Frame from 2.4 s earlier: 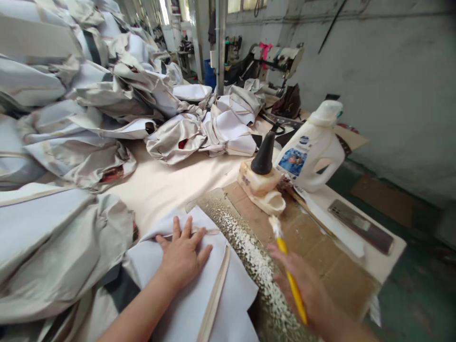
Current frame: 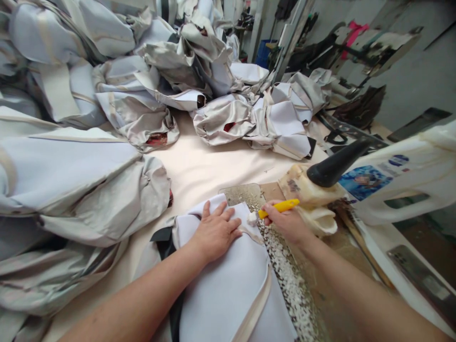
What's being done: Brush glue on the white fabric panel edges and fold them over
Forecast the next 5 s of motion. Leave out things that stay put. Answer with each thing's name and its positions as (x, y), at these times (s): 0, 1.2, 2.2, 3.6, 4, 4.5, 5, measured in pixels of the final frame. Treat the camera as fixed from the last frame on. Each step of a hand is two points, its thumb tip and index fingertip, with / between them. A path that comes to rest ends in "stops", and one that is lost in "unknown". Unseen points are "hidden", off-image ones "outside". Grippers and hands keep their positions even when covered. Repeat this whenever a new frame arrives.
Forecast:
yellow-handled glue brush: (274, 209) (293, 232) (309, 263) outside (318, 293) (295, 241) (274, 210)
white and grey fabric bag: (221, 276) (219, 284) (220, 289) (212, 283) (217, 290) (221, 283) (218, 274)
left hand: (242, 232)/(243, 224) (243, 238)/(249, 225) (247, 255)/(250, 248) (267, 315)/(274, 297) (265, 313)/(276, 296) (261, 310)/(273, 285) (259, 318)/(277, 293)
right hand: (263, 204)/(262, 212) (281, 228)/(279, 239) (295, 254)/(293, 266) outside (306, 285)/(298, 290) (286, 235)/(283, 244) (267, 207)/(265, 216)

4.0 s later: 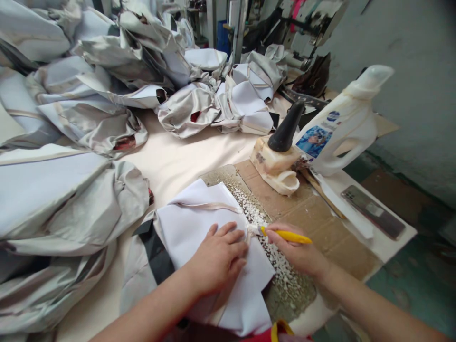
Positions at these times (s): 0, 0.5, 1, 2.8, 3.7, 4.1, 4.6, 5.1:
yellow-handled glue brush: (280, 235) (261, 202) (242, 183) (281, 176) (244, 171) (233, 169) (242, 176) (246, 181)
white and grey fabric bag: (203, 258) (206, 253) (201, 246) (203, 242) (200, 230) (199, 234) (201, 236) (202, 236)
left hand: (244, 263)/(252, 249) (240, 262)/(249, 241) (239, 268)/(251, 245) (220, 206)/(217, 194) (227, 201)/(229, 194) (227, 203)/(228, 196) (227, 203)/(224, 201) (226, 203)/(225, 199)
right hand: (270, 232)/(267, 238) (253, 199)/(253, 208) (236, 181)/(236, 189) (273, 167)/(267, 174) unknown

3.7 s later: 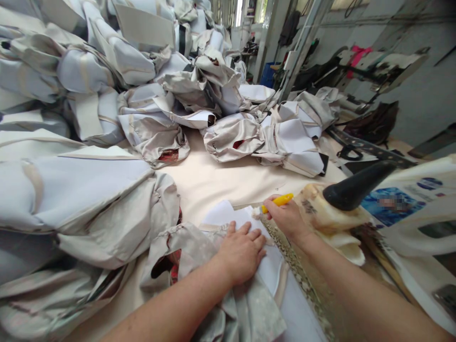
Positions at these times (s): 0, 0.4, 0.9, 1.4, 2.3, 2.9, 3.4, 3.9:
yellow-handled glue brush: (298, 223) (280, 215) (292, 228) (298, 236) (313, 261) (331, 292) (328, 282) (359, 332)
white and grey fabric bag: (228, 280) (227, 286) (229, 289) (231, 291) (230, 296) (226, 296) (223, 297) (221, 298)
left hand: (268, 252)/(269, 243) (267, 256)/(267, 245) (267, 256)/(262, 249) (266, 256)/(263, 248) (267, 256)/(264, 247) (276, 273)/(275, 266) (289, 307)/(288, 288) (290, 307)/(289, 290)

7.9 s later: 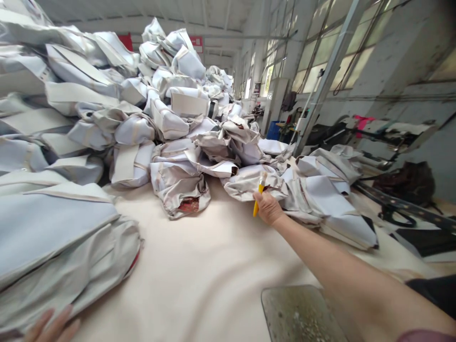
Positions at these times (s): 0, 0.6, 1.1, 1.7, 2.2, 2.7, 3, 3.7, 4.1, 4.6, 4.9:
yellow-handled glue brush: (258, 198) outside (295, 328) hidden hidden hidden outside hidden hidden outside outside
white and grey fabric bag: (253, 185) outside outside outside outside outside outside outside outside outside outside

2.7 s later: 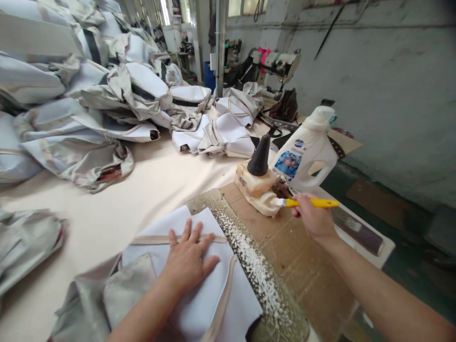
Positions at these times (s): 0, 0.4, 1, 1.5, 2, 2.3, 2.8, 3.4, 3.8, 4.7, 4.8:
yellow-handled glue brush: (306, 202) (286, 193) (300, 218) (305, 217) (257, 203) (221, 202) (219, 202) (228, 222) (233, 227) (247, 251) (254, 265)
white and grey fabric bag: (167, 285) (170, 284) (171, 282) (171, 296) (167, 301) (166, 299) (163, 300) (162, 302) (163, 307) (165, 309) (166, 310)
left hand: (217, 259)/(215, 237) (216, 258)/(214, 238) (186, 223)/(182, 211) (189, 226)/(183, 211) (206, 240)/(203, 226) (206, 241)/(203, 226) (206, 241)/(203, 226) (212, 258)/(214, 244) stops
right hand: (297, 198)/(292, 202) (279, 192)/(280, 199) (290, 221)/(289, 220) (291, 218)/(290, 213) (247, 200)/(248, 206) (212, 200)/(214, 207) (213, 201)/(215, 209) (221, 220)/(225, 230) (224, 225)/(228, 234) (239, 249)/(246, 264) (243, 260)/(252, 276)

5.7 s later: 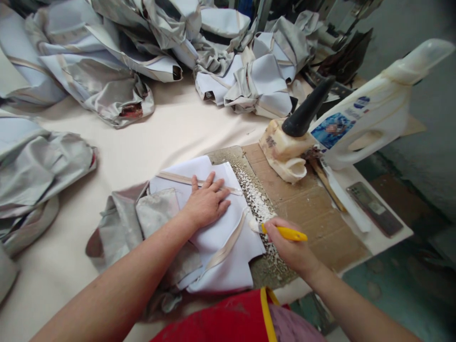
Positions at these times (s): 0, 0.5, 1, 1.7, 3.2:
yellow-handled glue brush: (279, 231) (291, 267) (304, 235) (253, 180) (299, 161)
white and grey fabric bag: (182, 233) (178, 235) (190, 236) (193, 223) (200, 216)
left hand: (229, 202)/(232, 193) (229, 203)/(231, 193) (185, 175)/(183, 174) (187, 172)/(182, 175) (232, 208)/(234, 195)
right hand: (269, 224)/(272, 240) (281, 256)/(283, 274) (286, 225)/(285, 240) (247, 173)/(245, 183) (289, 154)/(285, 159)

